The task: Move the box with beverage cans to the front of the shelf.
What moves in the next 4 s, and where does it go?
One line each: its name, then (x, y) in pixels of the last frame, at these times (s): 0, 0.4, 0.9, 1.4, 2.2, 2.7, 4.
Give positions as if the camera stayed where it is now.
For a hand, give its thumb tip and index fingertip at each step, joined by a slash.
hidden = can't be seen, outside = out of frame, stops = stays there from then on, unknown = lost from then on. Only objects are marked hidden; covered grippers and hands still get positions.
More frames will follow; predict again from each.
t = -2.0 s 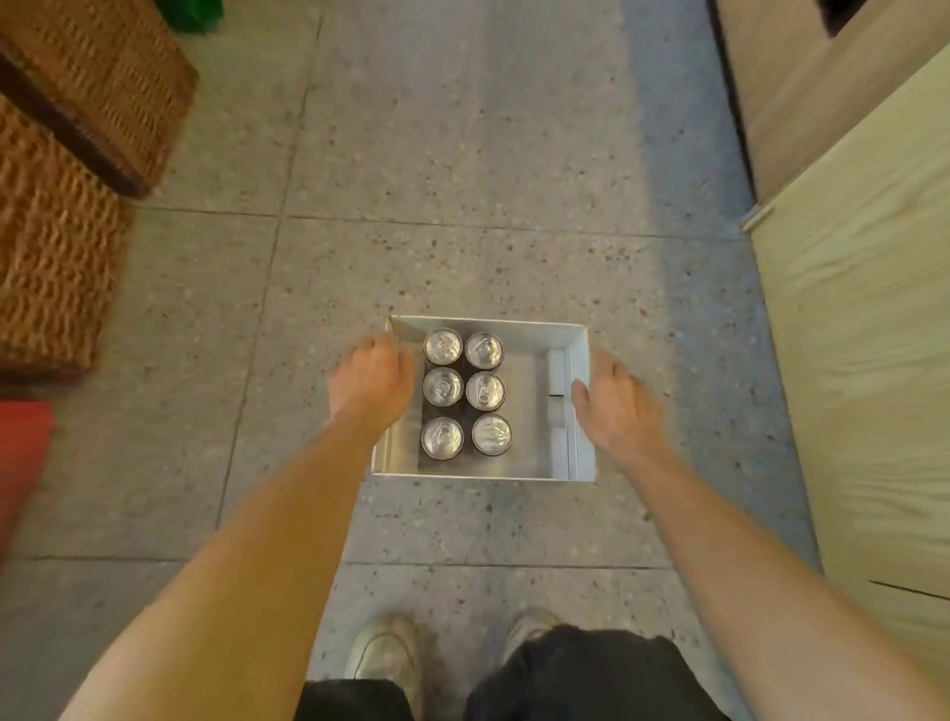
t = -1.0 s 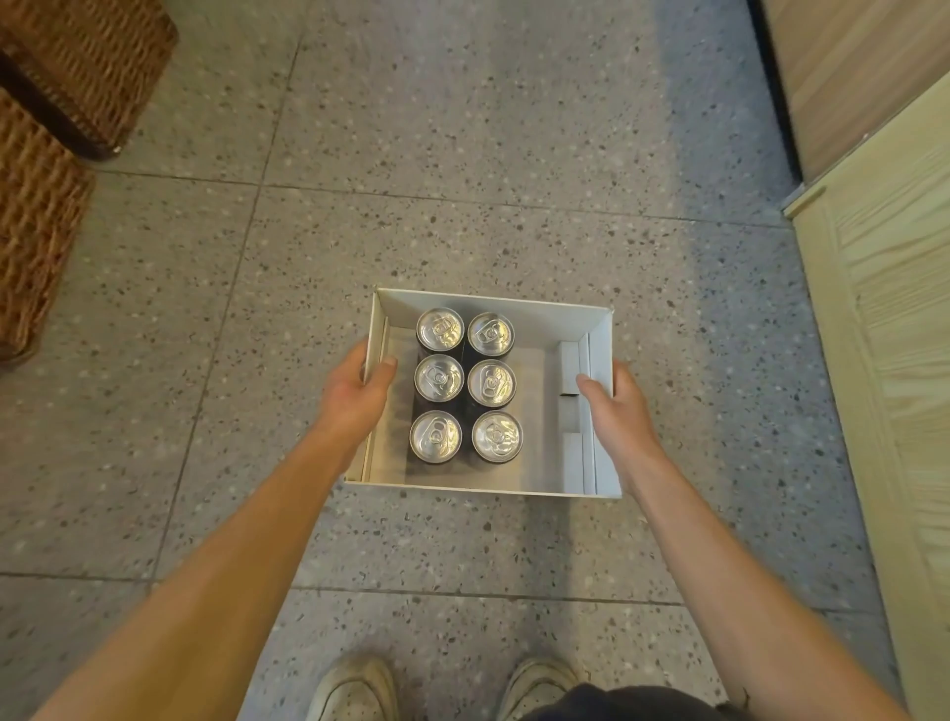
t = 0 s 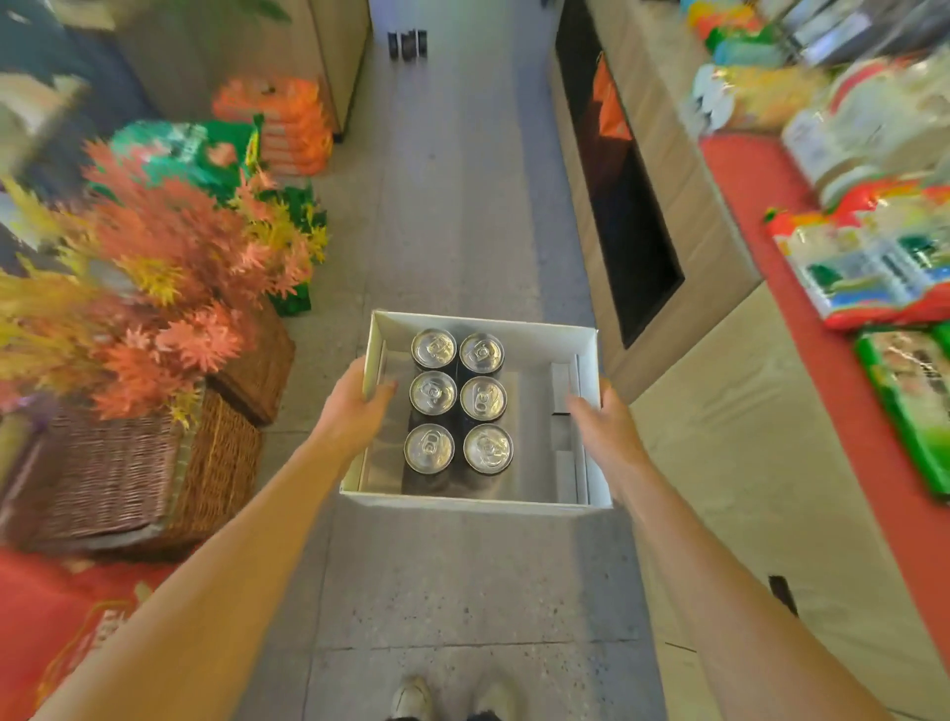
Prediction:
white cardboard box: (479, 413) (472, 274) (481, 152) (481, 16) outside outside outside
black Pepsi can: (427, 453) (407, 311) (433, 166) (450, 23) outside outside outside
black Pepsi can: (487, 453) (482, 320) (496, 182) (494, 42) outside outside outside
black Pepsi can: (433, 397) (414, 243) (432, 121) outside outside outside outside
black Pepsi can: (482, 401) (477, 253) (481, 122) outside outside outside outside
black Pepsi can: (433, 352) (415, 182) (433, 70) outside outside outside outside
black Pepsi can: (479, 355) (476, 193) (482, 76) outside outside outside outside
left hand: (391, 376)/(388, 358) (365, 222)/(370, 216) (406, 91)/(412, 87) outside outside outside outside
right hand: (576, 394)/(572, 382) (587, 250)/(587, 236) (566, 122)/(572, 114) (538, 4)/(546, 4) outside outside outside

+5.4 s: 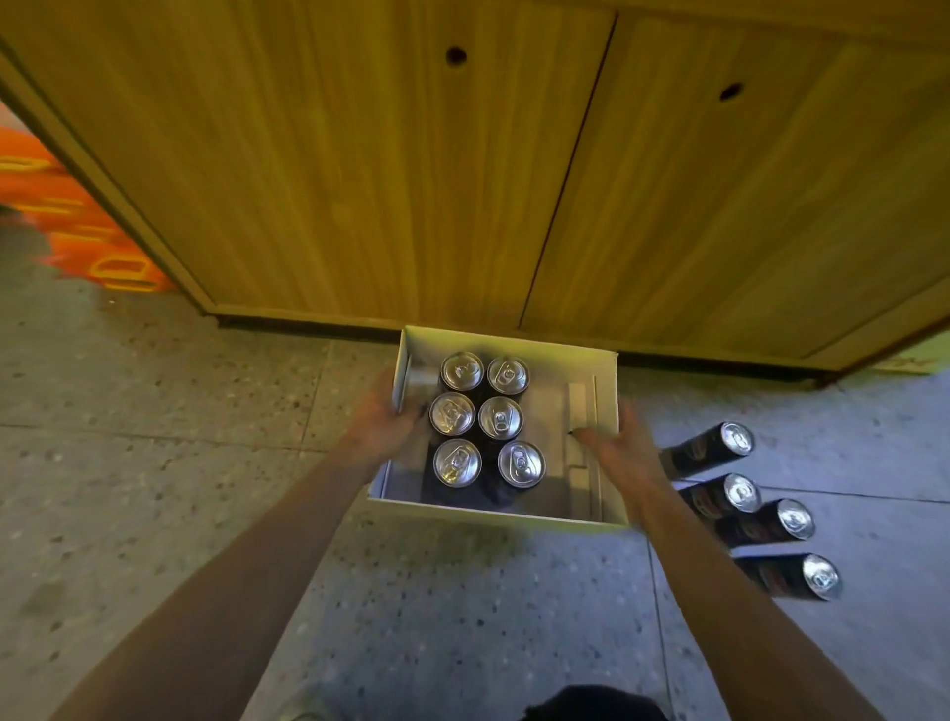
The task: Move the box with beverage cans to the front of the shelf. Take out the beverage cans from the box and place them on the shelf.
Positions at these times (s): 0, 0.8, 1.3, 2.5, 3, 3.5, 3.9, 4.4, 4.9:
white cardboard box: (502, 428) (507, 426) (507, 424) (514, 403) stops
black Pepsi can: (456, 467) (467, 462) (469, 456) (466, 396) hidden hidden hidden hidden hidden
black Pepsi can: (517, 468) (519, 462) (519, 459) (535, 402) hidden hidden hidden hidden hidden
black Pepsi can: (451, 416) (468, 410) (468, 402) stops
black Pepsi can: (499, 421) (504, 413) (509, 404) stops
left hand: (435, 396)/(423, 369) (442, 410)/(434, 383) (443, 414)/(429, 396) (491, 419)/(468, 365) unknown
right hand: (578, 431)/(597, 396) (564, 430)/(582, 398) (572, 420)/(599, 390) (512, 411)/(546, 364) unknown

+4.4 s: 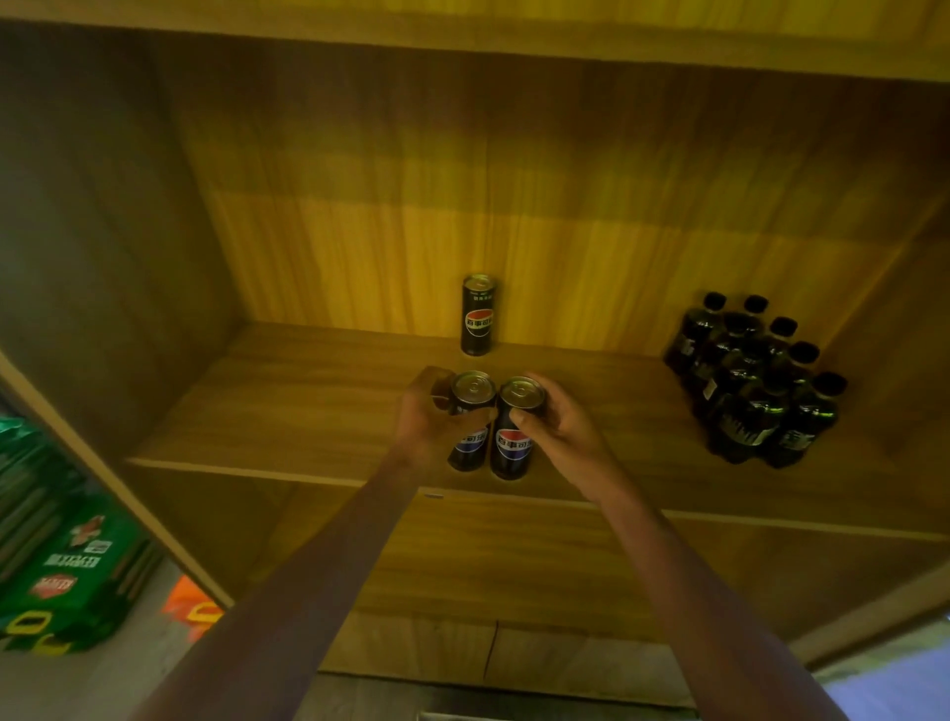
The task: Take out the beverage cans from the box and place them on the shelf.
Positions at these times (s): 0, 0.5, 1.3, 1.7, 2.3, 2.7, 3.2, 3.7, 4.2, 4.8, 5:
black Pepsi can: (471, 421) (471, 419) (475, 345) (474, 338) (474, 326) stops
black Pepsi can: (517, 428) (515, 427) (511, 330) (511, 326) (512, 312) stops
left hand: (491, 414)/(464, 385) (481, 432)/(463, 393) (482, 349)/(467, 324) (481, 342)/(466, 317) (469, 379)/(456, 347) (479, 437)/(476, 393) (446, 571)/(441, 520) outside outside outside outside
right hand: (510, 418)/(520, 376) (499, 440)/(530, 405) (501, 336)/(516, 313) (503, 333)/(516, 309) (508, 353)/(527, 324) (503, 426)/(516, 375) (463, 562)/(485, 505) outside outside outside outside

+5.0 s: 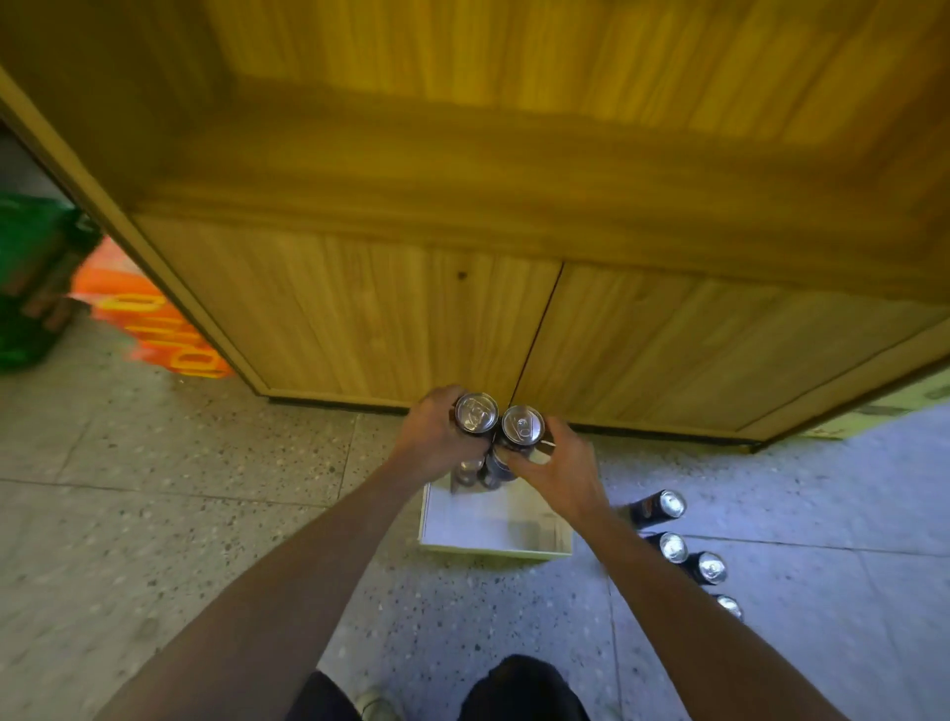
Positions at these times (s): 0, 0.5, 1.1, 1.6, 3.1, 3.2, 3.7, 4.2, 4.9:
black Pepsi can: (473, 424) hidden hidden hidden outside outside outside stops
black Pepsi can: (515, 440) hidden hidden hidden outside outside outside stops

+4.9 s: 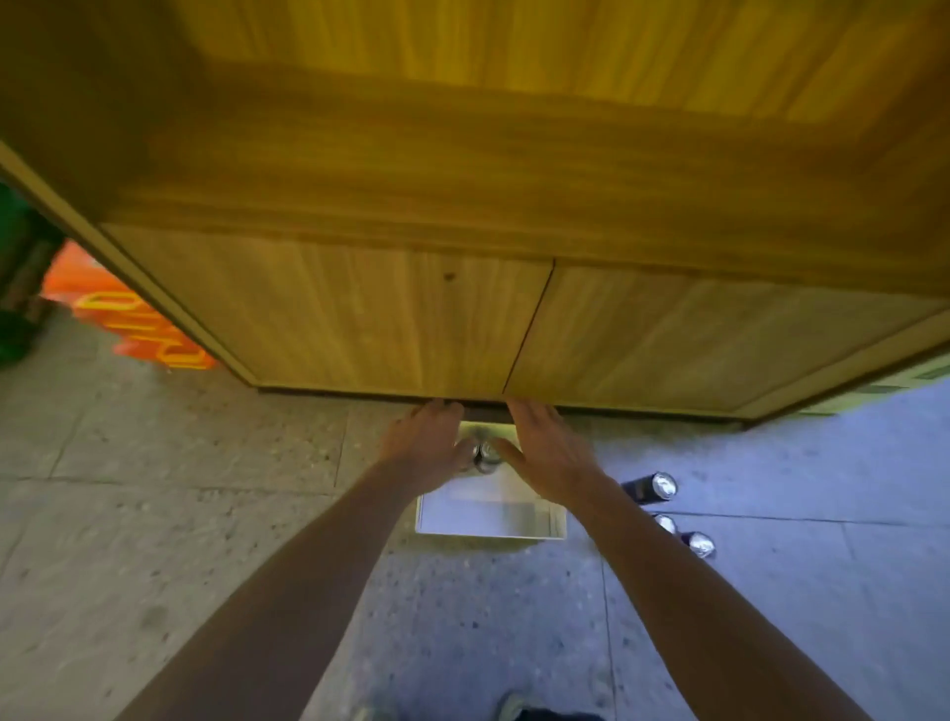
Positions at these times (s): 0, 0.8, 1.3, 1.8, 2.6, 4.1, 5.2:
black Pepsi can: (469, 455) (466, 466) outside hidden hidden outside outside
black Pepsi can: (488, 453) (488, 460) (657, 222) hidden hidden outside outside
left hand: (475, 442)/(457, 426) (476, 468)/(462, 440) (559, 314)/(520, 261) unknown
right hand: (493, 443)/(510, 406) (481, 464)/(502, 451) (564, 330)/(597, 300) unknown

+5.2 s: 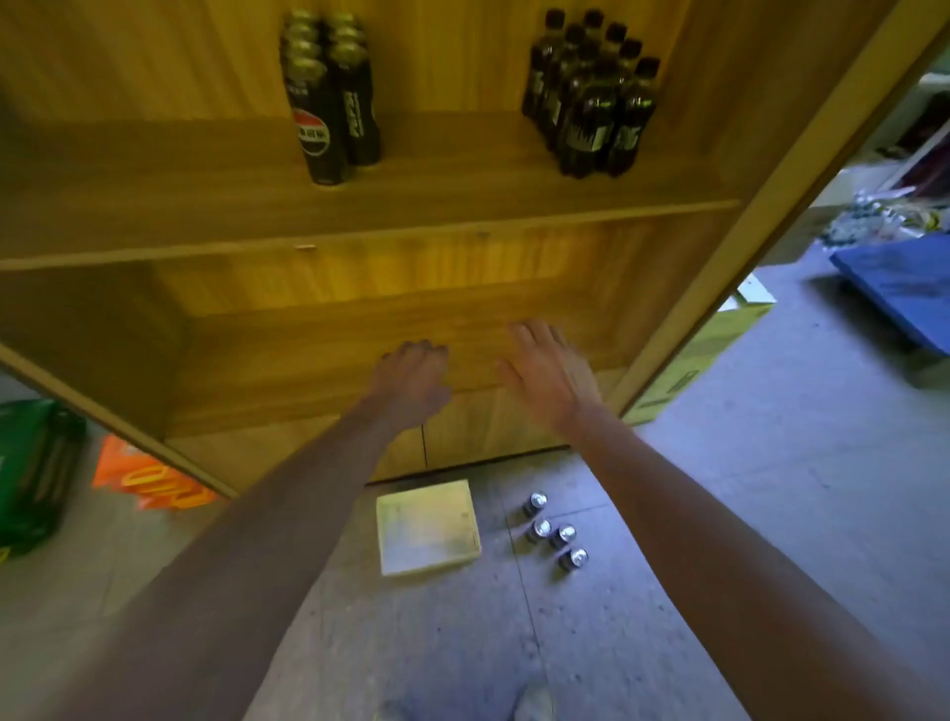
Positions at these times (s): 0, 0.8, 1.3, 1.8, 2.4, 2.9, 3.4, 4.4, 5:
black Pepsi can: (537, 531) (537, 531) (541, 538) (552, 515) (504, 329) (295, 165) (305, 154) (311, 137) (310, 136)
black Pepsi can: (572, 559) (572, 559) (565, 570) (587, 546) (594, 311) (362, 139) (355, 120) stops
left hand: (452, 388)/(444, 362) (537, 551)/(531, 533) (546, 549)/(537, 533) (559, 530)/(551, 506) (514, 356)/(500, 303) (324, 179)/(302, 136) (334, 153)/(301, 130) (329, 153)/(293, 128) (312, 157)/(274, 139)
right hand: (504, 369)/(515, 342) (577, 576)/(598, 559) (562, 564)/(579, 557) (572, 541)/(590, 528) (547, 341)/(574, 304) (365, 185)/(390, 159) (356, 162)/(363, 136) (358, 136)/(361, 106) (364, 137)/(378, 107)

